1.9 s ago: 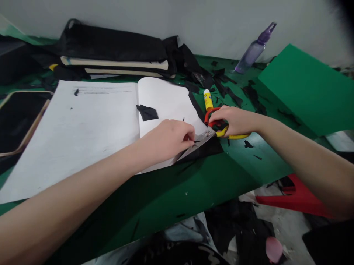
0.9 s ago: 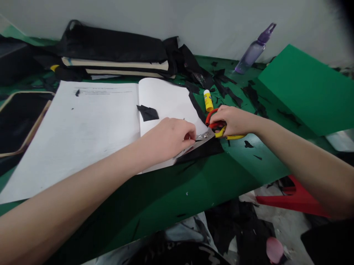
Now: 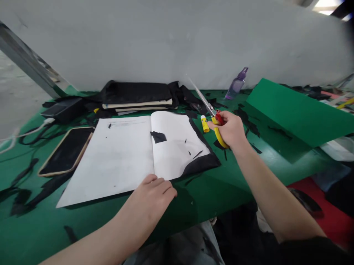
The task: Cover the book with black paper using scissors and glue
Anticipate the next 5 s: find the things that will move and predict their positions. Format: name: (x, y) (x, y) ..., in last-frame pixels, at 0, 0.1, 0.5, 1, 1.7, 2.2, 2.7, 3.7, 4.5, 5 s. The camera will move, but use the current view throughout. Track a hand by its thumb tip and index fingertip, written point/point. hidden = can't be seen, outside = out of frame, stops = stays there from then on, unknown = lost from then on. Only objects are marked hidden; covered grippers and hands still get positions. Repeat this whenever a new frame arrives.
red and yellow scissors: (213, 115) (212, 112) (213, 119) (212, 119) (212, 120) (210, 120) (209, 121) (210, 121) (223, 115) (216, 116)
small black paper scrap: (159, 137) (159, 137) (159, 137) (161, 152) (170, 170) (177, 185) stops
left hand: (169, 199)/(174, 202) (169, 198)/(173, 202) (160, 150)/(161, 136) (162, 166)/(167, 158) (196, 174)/(195, 162) (195, 163)/(195, 153) (190, 149)/(194, 142) (179, 200)/(181, 190) (197, 175)/(199, 173) unknown
right hand: (209, 124)/(213, 121) (207, 123)/(211, 118) (210, 127)/(215, 121) (210, 127)/(214, 121) (210, 128)/(214, 122) (209, 129)/(212, 123) (208, 130)/(212, 122) (208, 129)/(212, 122) (216, 121)/(221, 121) (213, 126)/(217, 121)

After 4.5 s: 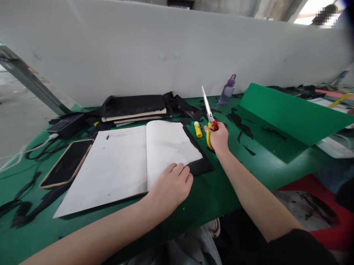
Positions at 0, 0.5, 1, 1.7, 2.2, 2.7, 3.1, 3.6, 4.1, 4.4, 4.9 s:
red and yellow scissors: (211, 120) (206, 121) (206, 123) (203, 124) stops
right hand: (206, 127)/(210, 126) (203, 131)/(207, 127) (202, 132)/(207, 128) stops

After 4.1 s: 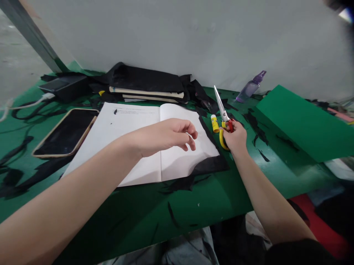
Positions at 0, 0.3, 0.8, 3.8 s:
left hand: (191, 143)/(193, 141) (200, 140)/(201, 148) (194, 146)/(208, 135) (208, 155)/(201, 160)

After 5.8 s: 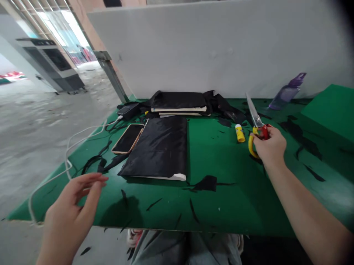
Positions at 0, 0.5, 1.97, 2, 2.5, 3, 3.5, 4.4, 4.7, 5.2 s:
red and yellow scissors: (258, 126) (256, 126) (254, 127) (254, 126) (253, 126) (236, 137) (229, 138) stops
left hand: (100, 185)/(101, 178) (125, 177)/(119, 164) (177, 172)/(182, 166) (177, 172)/(183, 166) (183, 171)/(185, 170) (179, 175)/(182, 174) (175, 177)/(185, 171) unknown
right hand: (251, 135)/(259, 131) (249, 136)/(257, 131) (248, 136)/(255, 132) (248, 136)/(254, 132) (247, 136)/(254, 132) (237, 146)/(241, 141) (227, 144)/(230, 136) (195, 170)/(192, 162) (195, 170)/(191, 163) (194, 170)/(192, 156)

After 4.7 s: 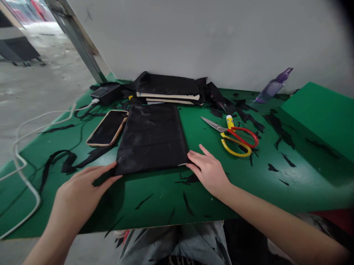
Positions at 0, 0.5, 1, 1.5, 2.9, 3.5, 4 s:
left hand: (116, 173)/(115, 164) (123, 176)/(118, 159) (122, 174)/(119, 160) (133, 176)/(133, 158) (147, 173)/(155, 152) (129, 169)/(138, 158) (131, 155)/(133, 152)
right hand: (188, 163)/(185, 155) (188, 163)/(185, 148) (187, 163)/(184, 148) (188, 164)/(178, 151) (222, 138)/(216, 135) (216, 141)/(213, 138) (215, 142)/(212, 137)

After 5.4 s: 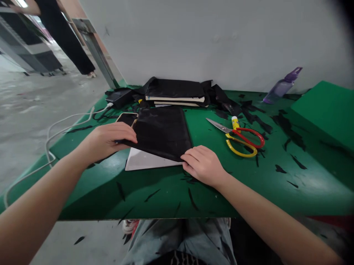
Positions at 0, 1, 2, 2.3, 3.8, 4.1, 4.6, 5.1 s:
red and yellow scissors: (230, 131) (230, 131) (230, 131) (230, 131) (230, 131) (228, 131) (248, 131) (257, 166)
black paper cover sheet: (161, 133) (183, 118) (174, 124) (161, 106) (166, 111) (164, 112) stops
left hand: (134, 143)/(135, 145) (181, 100)/(176, 102) (160, 134)/(171, 106) (183, 154)/(187, 153) (176, 139)/(181, 148) (174, 141)/(179, 146) (178, 143)/(178, 148) (179, 145)/(180, 149)
right hand: (187, 161)/(182, 160) (200, 144)/(193, 148) (190, 156)/(191, 155) (191, 157)/(194, 160) (232, 135)/(231, 130) (239, 144)/(241, 138) (249, 147)/(256, 144) (250, 173)/(267, 167)

